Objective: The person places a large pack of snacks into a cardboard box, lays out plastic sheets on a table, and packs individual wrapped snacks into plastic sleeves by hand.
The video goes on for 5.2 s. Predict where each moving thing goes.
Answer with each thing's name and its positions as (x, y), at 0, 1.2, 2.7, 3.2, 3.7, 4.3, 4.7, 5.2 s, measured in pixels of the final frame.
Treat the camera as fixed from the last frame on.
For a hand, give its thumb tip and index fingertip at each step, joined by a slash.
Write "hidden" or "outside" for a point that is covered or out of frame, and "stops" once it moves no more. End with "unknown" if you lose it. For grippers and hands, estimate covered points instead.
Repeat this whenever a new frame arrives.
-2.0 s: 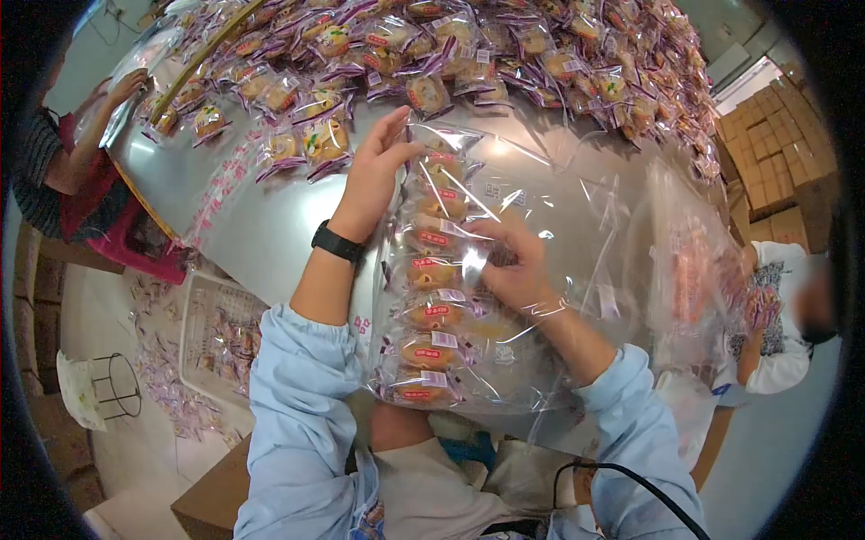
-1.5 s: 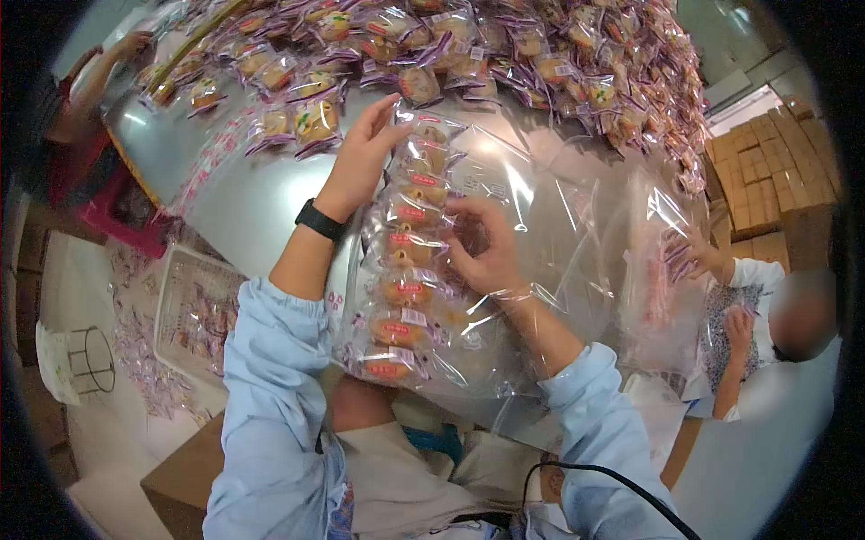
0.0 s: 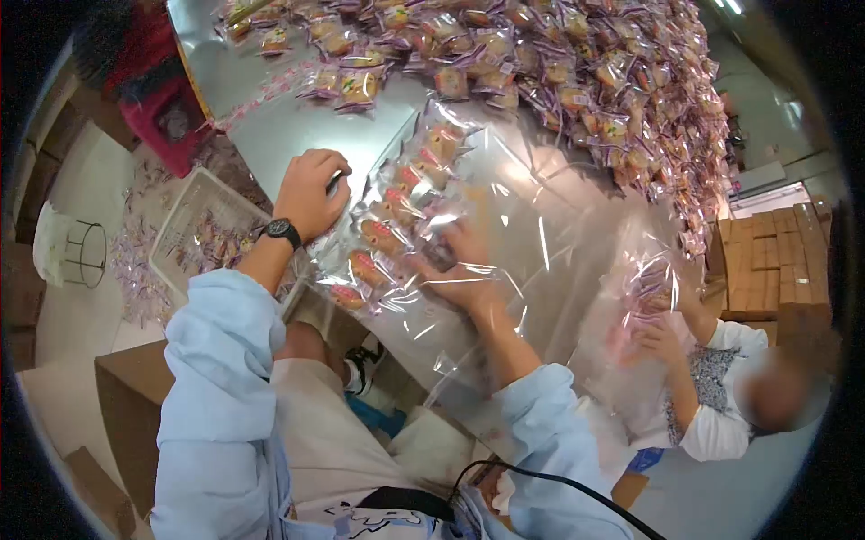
clear plastic sleeve with a row of snacks: (453, 250) (462, 246) (462, 246) (462, 246) (456, 262) (461, 279) (436, 292) (419, 272)
purple-edged wrapped cake: (357, 89) (357, 89) (331, 101) (550, 457) (503, 515) (506, 508) (584, 436) (573, 419)
purple-edged wrapped cake: (362, 59) (362, 59) (339, 66) (579, 452) (531, 499) (527, 482) (581, 410) (566, 402)
left hand: (341, 180)/(344, 174) (342, 180)/(343, 171) (344, 181)/(344, 172) (342, 156)/(340, 156) (507, 413)/(522, 390) (399, 446)/(418, 441) (400, 442)/(413, 433) (435, 381)/(444, 365)
right hand: (411, 261)/(429, 215) (495, 263)/(495, 234) (322, 102)/(331, 75) (596, 469)/(588, 444) (544, 517)/(539, 494) (543, 497)/(538, 480) (579, 430)/(587, 416) (565, 413)/(580, 405)

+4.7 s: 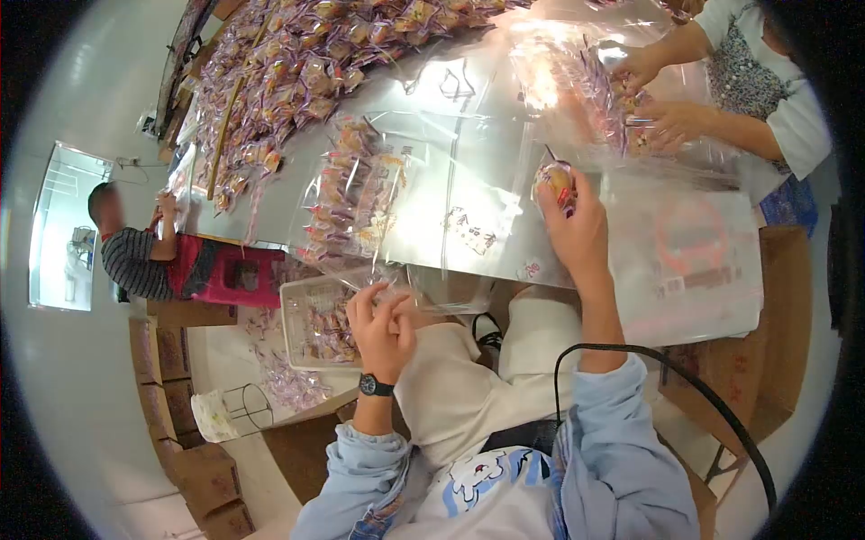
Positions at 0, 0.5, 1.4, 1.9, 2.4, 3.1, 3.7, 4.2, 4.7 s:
clear plastic sleeve with a row of snacks: (419, 209) (409, 209) (408, 191) (413, 198) (411, 204) (427, 208) (440, 200) (425, 206) (417, 208)
purple-edged wrapped cake: (557, 192) (557, 200) (567, 236) stops
purple-edged wrapped cake: (556, 178) (553, 188) (411, 237) (375, 141) (374, 127) (363, 124) (357, 123) (351, 128) (336, 131)
left hand: (407, 310)/(403, 294) (408, 251)/(402, 236) (372, 225)/(366, 218) (382, 236)/(376, 224) (334, 222)/(327, 208) (291, 206)/(290, 209) (291, 208)/(290, 211) (304, 156)/(305, 151) (312, 143)/(315, 139)
right hand: (547, 191)/(565, 177) (547, 194)/(564, 177) (425, 237)/(400, 213) (370, 141)/(357, 112) (363, 124)/(371, 114) (372, 140)/(356, 125) (364, 124)/(367, 111) (359, 129)/(362, 121) (354, 133)/(355, 116)

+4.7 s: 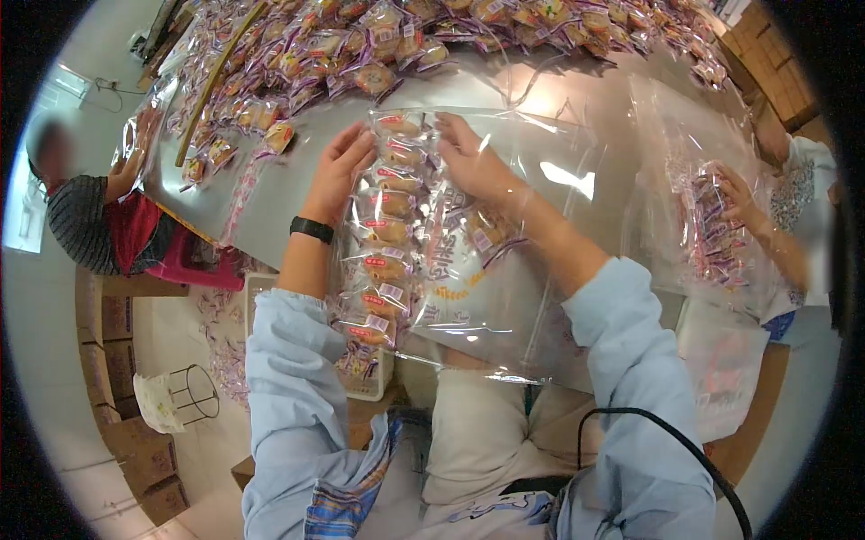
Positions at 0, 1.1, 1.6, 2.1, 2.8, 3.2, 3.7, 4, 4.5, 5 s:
clear plastic sleeve with a row of snacks: (457, 243) (452, 251) (441, 249) (433, 244) (440, 248) (433, 252) (480, 243) stops
purple-edged wrapped cake: (401, 127) (383, 139) (366, 145) (359, 141) (370, 139) (368, 142) (426, 122) (433, 124) (437, 123) (439, 122)
purple-edged wrapped cake: (488, 232) (439, 199) (421, 199) (396, 207) (377, 218) (365, 221) (411, 227) (395, 228) stops
left hand: (365, 137)/(361, 125) (337, 226)/(335, 217) (334, 226)/(334, 225) (328, 223)/(332, 222) (308, 213)/(318, 193) (303, 226)/(308, 199) (385, 235)/(364, 185) (375, 234)/(363, 189) (368, 232)/(362, 197) (362, 225)/(367, 193)
right hand: (438, 145)/(440, 115) (415, 247)/(414, 193) (396, 240)/(390, 199) (388, 231)/(378, 205) (390, 232)/(387, 209) (390, 246)/(389, 202) (415, 266)/(402, 240) (421, 256)/(417, 230) (428, 247)/(429, 222) (444, 229)/(430, 204)

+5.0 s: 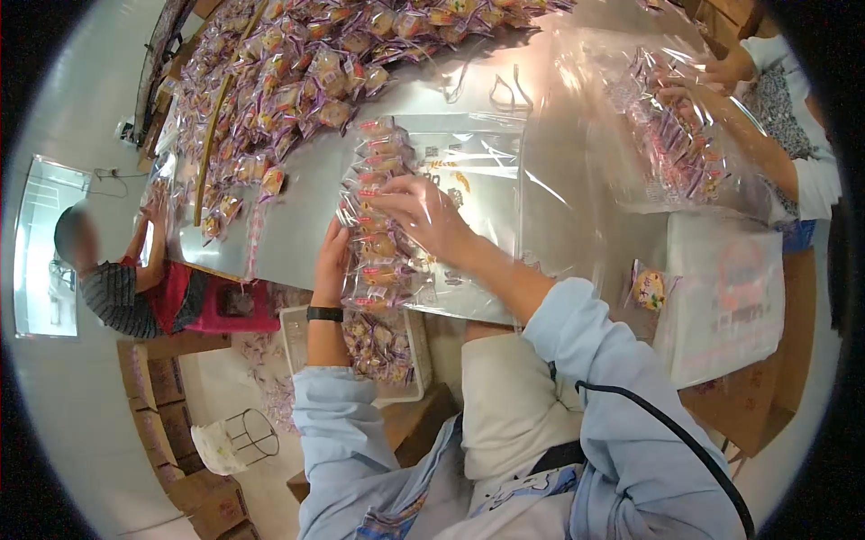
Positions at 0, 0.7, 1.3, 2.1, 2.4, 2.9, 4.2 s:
purple-edged wrapped cake: (378, 134) (376, 135) (365, 134) (354, 136) (353, 135) (344, 136) (349, 149)
left hand: (344, 229)/(346, 205) (314, 215)/(323, 192) (311, 176)/(326, 164) (318, 171)/(319, 151) (332, 171)/(325, 149) (315, 173)/(316, 155) (314, 231)/(317, 205)
right hand: (402, 214)/(383, 196) (396, 195)/(364, 165) (394, 169)/(395, 134) (392, 169)/(380, 140) (388, 185)/(360, 153) (368, 164)/(334, 149) (406, 265)/(391, 241)

